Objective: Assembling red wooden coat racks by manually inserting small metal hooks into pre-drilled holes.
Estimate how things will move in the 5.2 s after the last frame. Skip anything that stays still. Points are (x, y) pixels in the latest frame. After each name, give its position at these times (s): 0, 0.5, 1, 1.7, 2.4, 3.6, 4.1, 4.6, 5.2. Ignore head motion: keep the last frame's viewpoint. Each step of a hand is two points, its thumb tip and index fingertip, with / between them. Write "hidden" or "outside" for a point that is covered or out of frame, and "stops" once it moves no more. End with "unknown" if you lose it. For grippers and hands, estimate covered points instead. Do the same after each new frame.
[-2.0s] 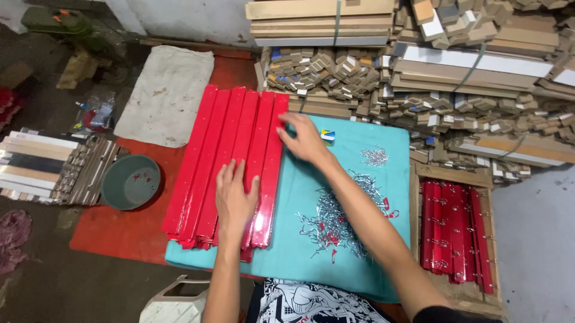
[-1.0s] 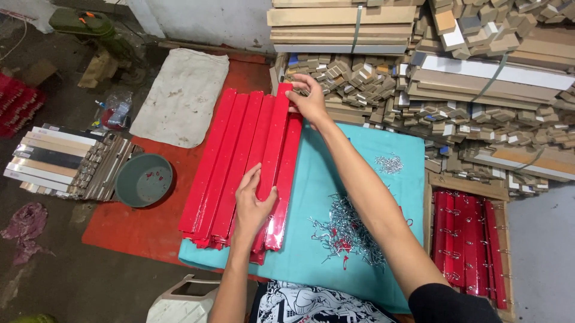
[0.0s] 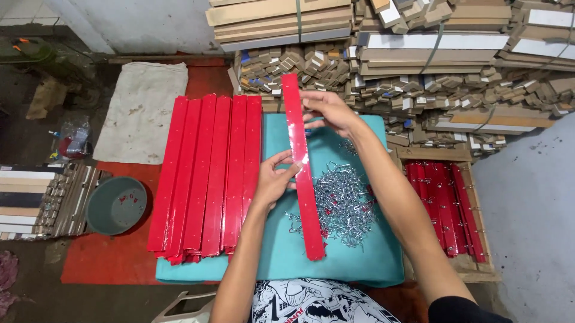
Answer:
red wooden strip: (302, 166) (292, 151) (312, 162) (299, 168) (284, 176) (271, 166) (281, 164) (284, 169) (292, 173)
left hand: (302, 163)/(294, 152) (291, 144)/(284, 139) (257, 134)/(247, 128) (240, 161)/(230, 155) (298, 182)/(297, 163) (286, 161)/(281, 171) (295, 175)/(292, 156) (289, 171)/(296, 159) (313, 182)/(328, 167)
right hand: (302, 101)/(297, 94) (317, 177)/(311, 158) (358, 178)/(350, 167) (368, 180)/(362, 167) (354, 168)/(346, 167) (354, 170)/(362, 173) (363, 165)/(365, 151) (365, 167)/(367, 154) (375, 176)/(375, 160)

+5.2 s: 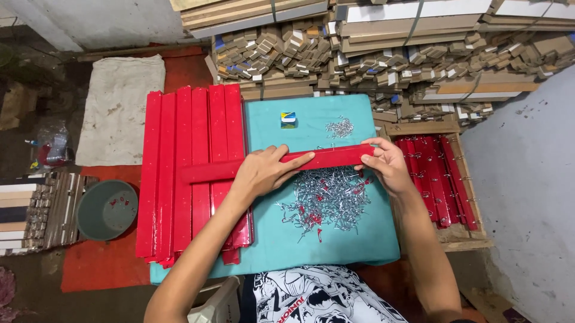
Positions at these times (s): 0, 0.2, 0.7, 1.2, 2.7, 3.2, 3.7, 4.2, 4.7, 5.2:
red wooden strip: (277, 164) (276, 167) (270, 172) (269, 168) (272, 171) (274, 168) (272, 163) (264, 165) (276, 173) (282, 171)
small metal hook: hidden hidden (325, 150) (323, 152) (321, 158) (320, 154) (328, 151) (323, 149) (332, 163) (333, 158)
left hand: (299, 171)/(312, 154) (300, 180)/(311, 159) (297, 182)/(306, 167) (297, 175)/(304, 159) (298, 182)/(305, 166) (299, 179)/(305, 162) (306, 176)/(314, 157) (294, 178)/(303, 158) (298, 189)/(308, 168) (299, 189)/(310, 166)
right hand: (363, 158)/(362, 142) (359, 163)/(355, 147) (333, 153)/(323, 150) (326, 153)/(321, 154) (328, 160)/(321, 162) (337, 154)/(332, 154) (339, 144)/(355, 159) (336, 150)/(328, 147) (342, 163)/(340, 169) (366, 167)/(342, 162)

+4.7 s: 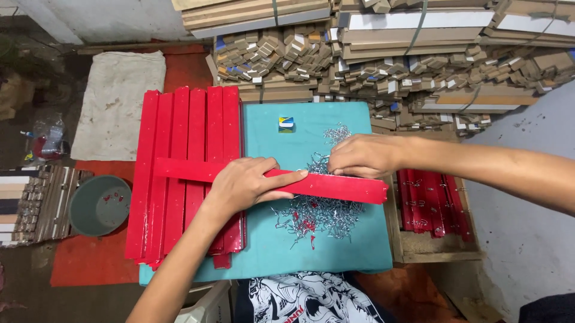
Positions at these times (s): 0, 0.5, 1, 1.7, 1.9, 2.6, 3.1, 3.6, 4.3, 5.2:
red wooden strip: (270, 179) (276, 178) (268, 173) (275, 177) (269, 176) (268, 174) (280, 185) (270, 178) (272, 178) (263, 174)
small metal hook: (327, 171) (329, 166) (332, 160) (330, 162) (329, 165) (330, 158) (341, 180) (332, 168) (334, 166) (324, 157)
left hand: (292, 197)/(302, 175) (293, 197)/(305, 174) (303, 190)/(314, 168) (298, 195)/(309, 172) (295, 194)/(307, 172) (297, 190)/(308, 167) (304, 206)/(317, 185) (300, 195)/(310, 175) (293, 194)/(302, 173) (298, 183)/(309, 163)
right hand: (337, 171)/(336, 178) (361, 177)/(337, 170) (344, 150)/(356, 170) (349, 170)/(336, 164) (340, 165)/(333, 177) (347, 157)/(339, 152) (356, 187)/(351, 185) (335, 163)/(353, 181) (336, 168)/(326, 171) (340, 160)/(354, 167)

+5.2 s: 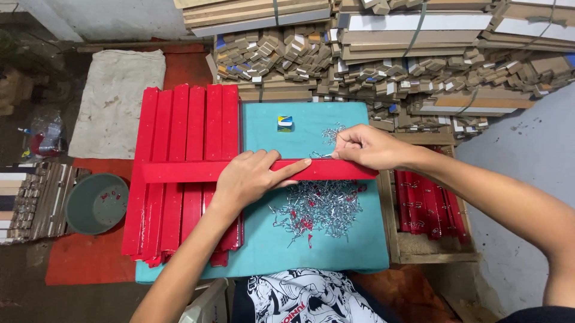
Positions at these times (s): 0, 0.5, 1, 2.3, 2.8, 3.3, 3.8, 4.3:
small metal hook: (322, 155) (325, 157) (324, 153) (319, 155) (316, 156) (304, 155) (299, 154) (310, 156)
left hand: (296, 180)/(306, 160) (282, 181)/(290, 165) stops
right hand: (338, 158)/(351, 166) (345, 148)/(341, 151) (348, 171)/(340, 169) (323, 156)/(324, 149) (320, 157)/(319, 156) (305, 158)/(294, 148) (299, 155)/(287, 143) (308, 150)/(300, 161)

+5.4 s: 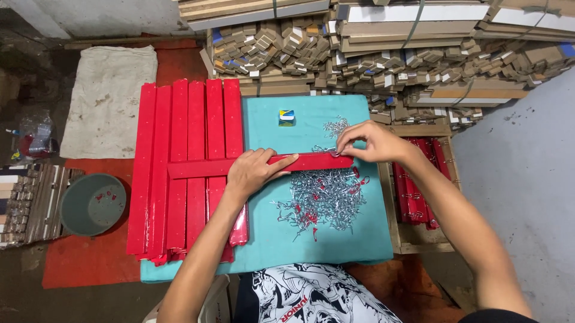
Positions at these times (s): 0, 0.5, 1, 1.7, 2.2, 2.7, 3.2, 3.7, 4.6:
small metal hook: (332, 153) (311, 154) (306, 148) (325, 152) (329, 152) (332, 155) (307, 153) (297, 154) (308, 155)
right hand: (342, 155)/(337, 154) (309, 156)/(304, 157) (299, 146)/(296, 147) (330, 150)/(328, 159) (337, 158)/(333, 156) (335, 161)/(337, 161) (301, 154)/(299, 150) (291, 156)/(298, 149) (301, 155)/(296, 156)

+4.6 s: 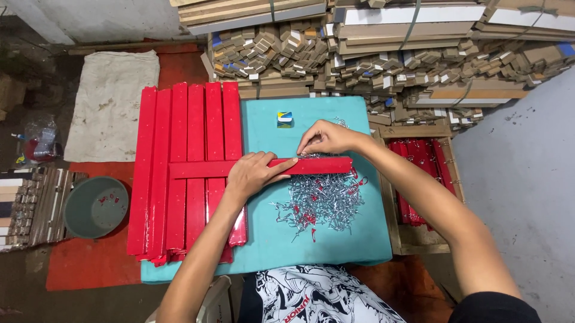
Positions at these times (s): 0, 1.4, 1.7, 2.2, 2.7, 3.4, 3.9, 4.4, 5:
red wooden strip: (261, 168) (262, 167) (262, 167) (262, 167) (263, 167) (263, 166) (266, 164) (334, 155) (351, 158)
small metal hook: (305, 155) (322, 154) (327, 154) (324, 153) (332, 153) (334, 152) (328, 150) (382, 138) (402, 141)
left hand: (289, 175)/(293, 162) (289, 174)/(292, 160) (288, 174)/(292, 161) (288, 174)/(293, 160) (289, 175)/(293, 161) (290, 174)/(295, 161) (283, 169)/(288, 153) (282, 168)/(284, 150) (287, 171)/(296, 158)
right hand: (299, 155)/(293, 156) (332, 154)/(324, 154) (336, 156)/(331, 153) (334, 153)/(329, 149) (337, 163)/(338, 159) (346, 147)/(340, 149) (351, 160)/(344, 151) (411, 143)/(405, 135) (430, 149)/(426, 141)

